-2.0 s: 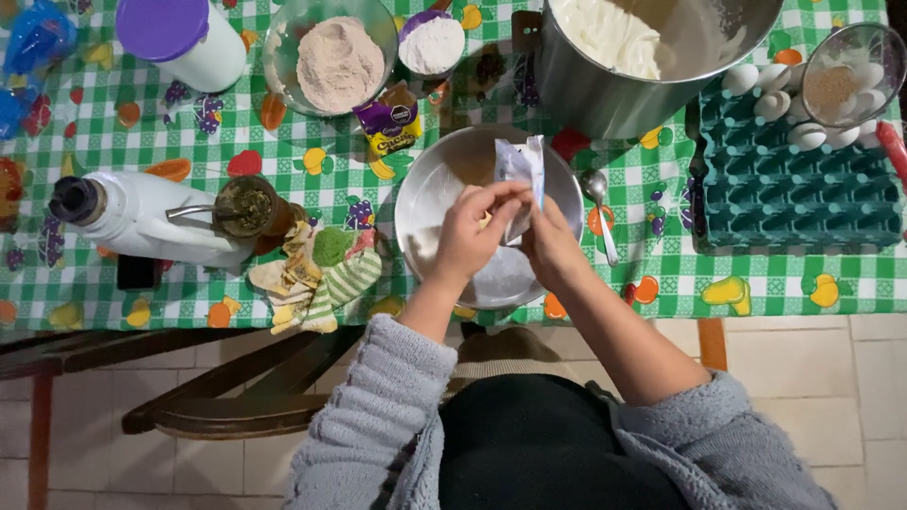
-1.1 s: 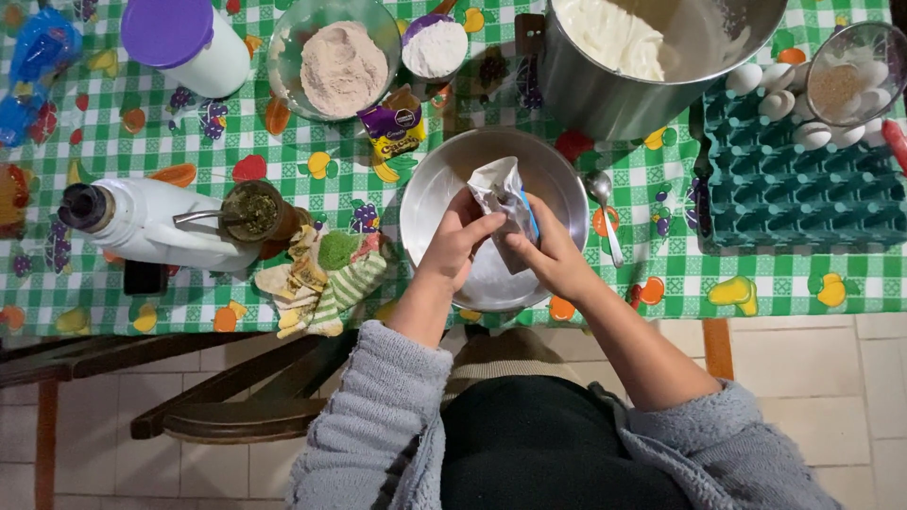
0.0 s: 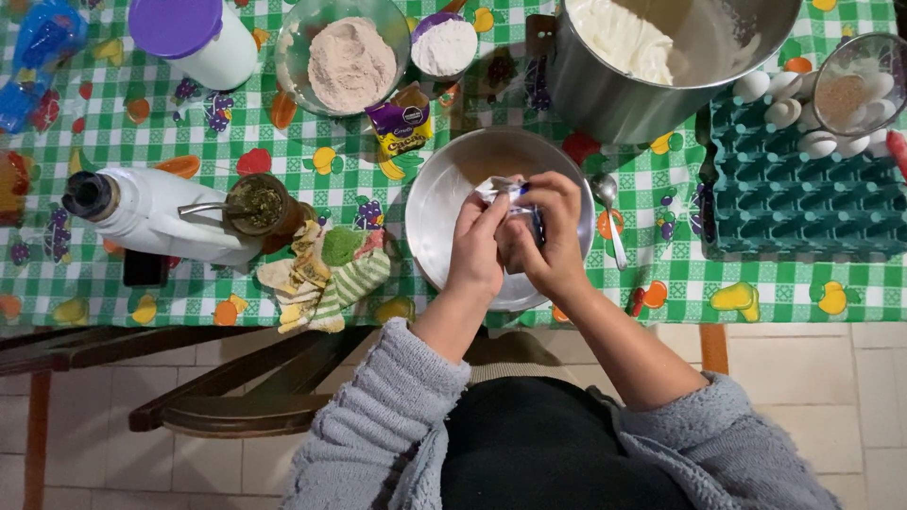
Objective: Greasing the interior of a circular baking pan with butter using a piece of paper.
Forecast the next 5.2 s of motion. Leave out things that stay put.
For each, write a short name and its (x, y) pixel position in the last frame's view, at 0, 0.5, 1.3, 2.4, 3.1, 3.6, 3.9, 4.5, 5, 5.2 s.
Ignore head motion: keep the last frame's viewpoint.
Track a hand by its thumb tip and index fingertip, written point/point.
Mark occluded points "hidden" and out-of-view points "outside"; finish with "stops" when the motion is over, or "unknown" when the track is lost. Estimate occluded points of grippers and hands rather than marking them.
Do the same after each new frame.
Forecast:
blue and white butter packet: (510, 205) (543, 207) (650, 213) stops
left hand: (498, 193)/(502, 181) (532, 229)/(534, 185) (422, 229)/(406, 204) (421, 197)/(417, 179) stops
right hand: (513, 223)/(516, 202) (549, 194)/(552, 181) (566, 197)/(564, 198) (471, 185)/(464, 178) (458, 210)/(454, 206) (467, 277)/(463, 265) (463, 202)/(453, 195) (440, 199)/(428, 184) (453, 280)/(450, 275) (465, 241)/(449, 232)

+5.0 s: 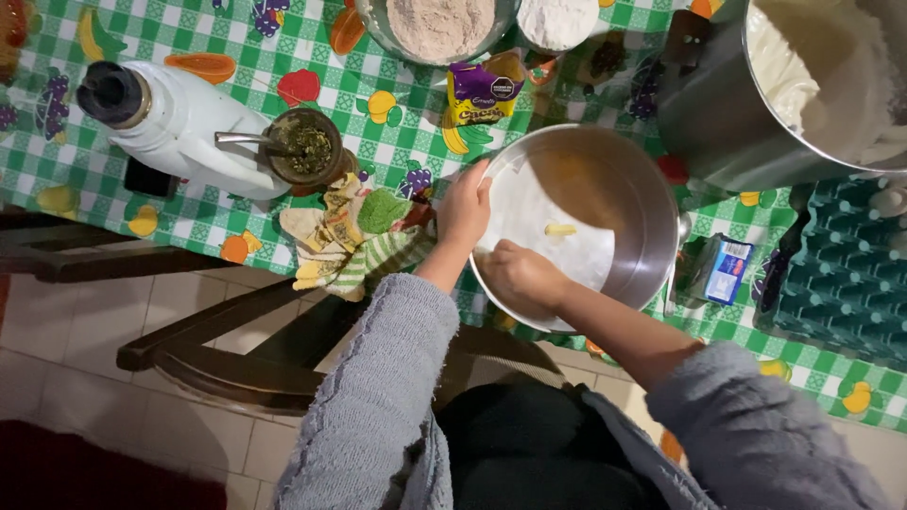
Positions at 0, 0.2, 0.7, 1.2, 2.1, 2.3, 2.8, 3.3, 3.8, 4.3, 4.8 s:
left hand: (488, 182)/(485, 160) (488, 182)/(484, 162) (489, 159)/(491, 141) (491, 162)/(491, 144) (475, 204)/(457, 187) (470, 195)/(459, 180) (483, 188)/(486, 150) (484, 178)/(492, 139) (471, 223)/(456, 223) (491, 177)/(483, 172) (502, 190)/(485, 191)
right hand: (495, 284)/(493, 278) (519, 245)/(504, 232) (532, 185)/(530, 153) (503, 185)/(531, 145) (504, 203)/(498, 191) (502, 211)/(489, 195) (505, 192)/(499, 180) (499, 279)/(490, 262) (494, 200)/(481, 184) (506, 306)/(494, 298) (548, 195)/(538, 178)

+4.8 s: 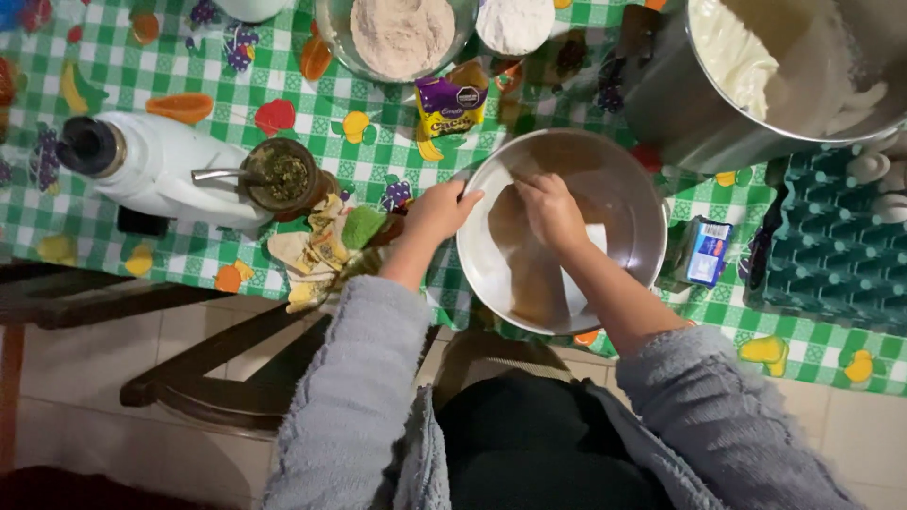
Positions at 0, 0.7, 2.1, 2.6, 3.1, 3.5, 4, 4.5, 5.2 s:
left hand: (481, 194)/(465, 196) (477, 187)/(464, 196) (476, 184)/(465, 190) (474, 182)/(464, 186) (474, 180)/(463, 187) (476, 179)/(464, 177) (476, 181)/(464, 178) (476, 182)/(463, 182) (469, 188)/(457, 181)
right hand: (526, 195)/(514, 179) (509, 283)/(503, 273) (509, 306)/(490, 290) (492, 245)/(481, 230) (497, 233)/(484, 208) (517, 275)/(497, 261) (524, 308)/(505, 302) (535, 244)/(539, 237) (552, 265)/(545, 255)

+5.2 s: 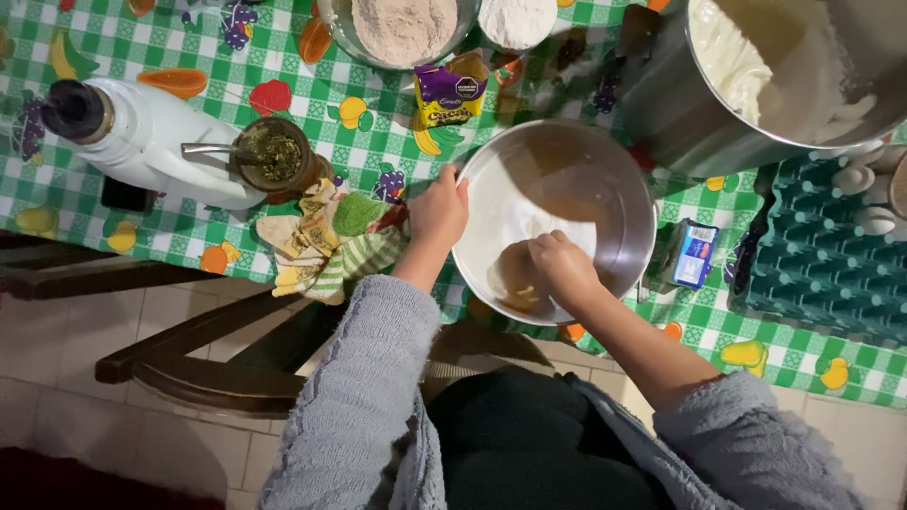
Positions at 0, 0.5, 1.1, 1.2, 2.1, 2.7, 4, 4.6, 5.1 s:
round metal baking pan: (554, 222) (552, 225) (538, 223) (541, 225) (560, 261) stops
left hand: (465, 181)/(454, 173) (461, 190)/(450, 181) (466, 251)/(442, 260) (458, 192)/(425, 192) (494, 188)/(494, 174) stops
right hand: (544, 262)/(538, 251) (554, 291)/(550, 288) (552, 219)/(550, 215) (552, 222)/(550, 221) (526, 234)/(518, 230) (513, 252)/(508, 243) (493, 249)/(488, 204) (486, 288)/(463, 266) (548, 297)/(510, 275)

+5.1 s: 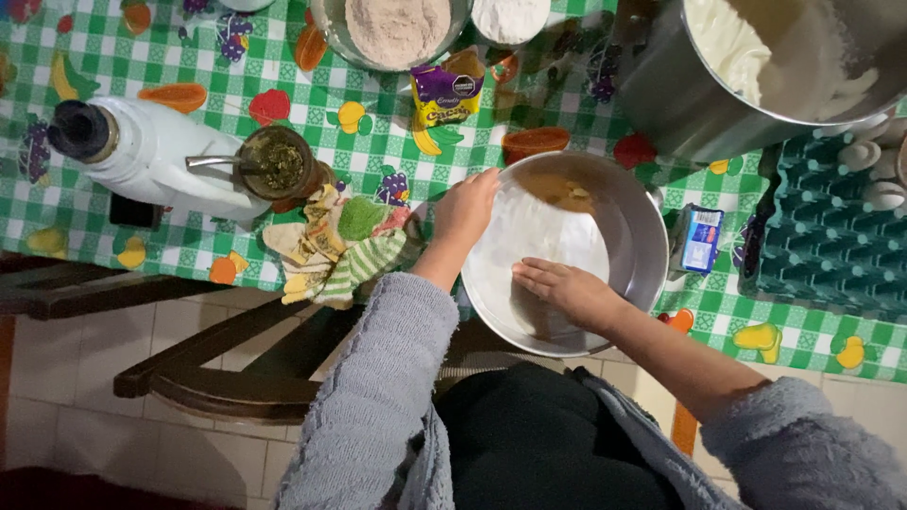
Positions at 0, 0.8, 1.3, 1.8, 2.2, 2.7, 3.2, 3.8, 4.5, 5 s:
right hand: (553, 292)/(514, 272) (495, 256)/(515, 210) (523, 222)/(556, 187) (481, 282)/(464, 259) (498, 250)/(509, 195) (509, 294)/(488, 270) (502, 230)/(501, 194) (478, 273)/(465, 253) (533, 328)/(514, 330) (495, 312)/(470, 280)

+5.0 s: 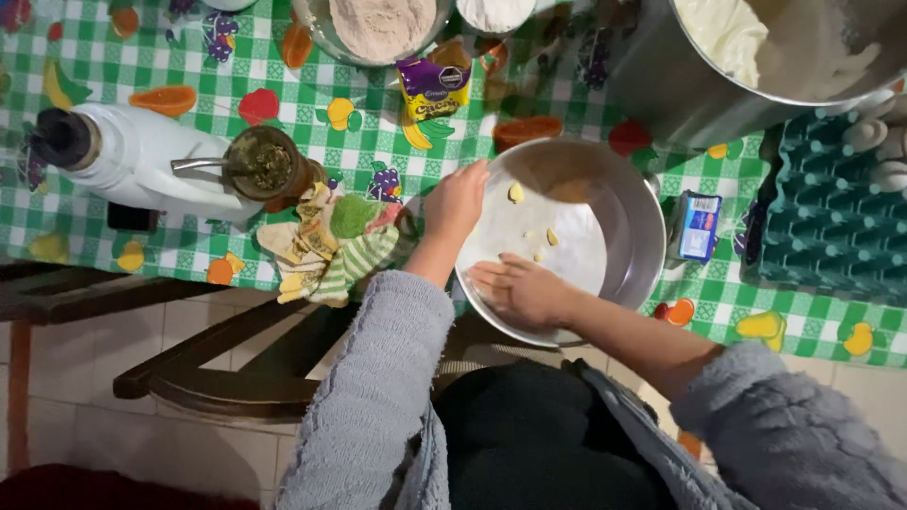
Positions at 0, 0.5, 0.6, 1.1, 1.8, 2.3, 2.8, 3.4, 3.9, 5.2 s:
round metal baking pan: (560, 242) (558, 242) (560, 239) (559, 240) (561, 240) (563, 241) (561, 242) (551, 258) (548, 247) (548, 247)
left hand: (486, 175)/(485, 160) (484, 175)/(483, 162) (483, 174)/(482, 160) (484, 173)/(483, 158) (483, 176)/(482, 160) (485, 177)/(483, 161) (482, 177)/(479, 161) (477, 190)/(481, 168) (467, 188)/(468, 167) (469, 188)/(470, 166)
right hand: (491, 308)/(466, 276) (516, 274)/(492, 248) (496, 257)/(492, 214) (517, 225)/(517, 184) (525, 254)/(499, 220) (479, 254)/(471, 227) (517, 202)/(534, 197) (496, 293)/(472, 255) (512, 217)/(531, 183) (499, 287)/(496, 233)

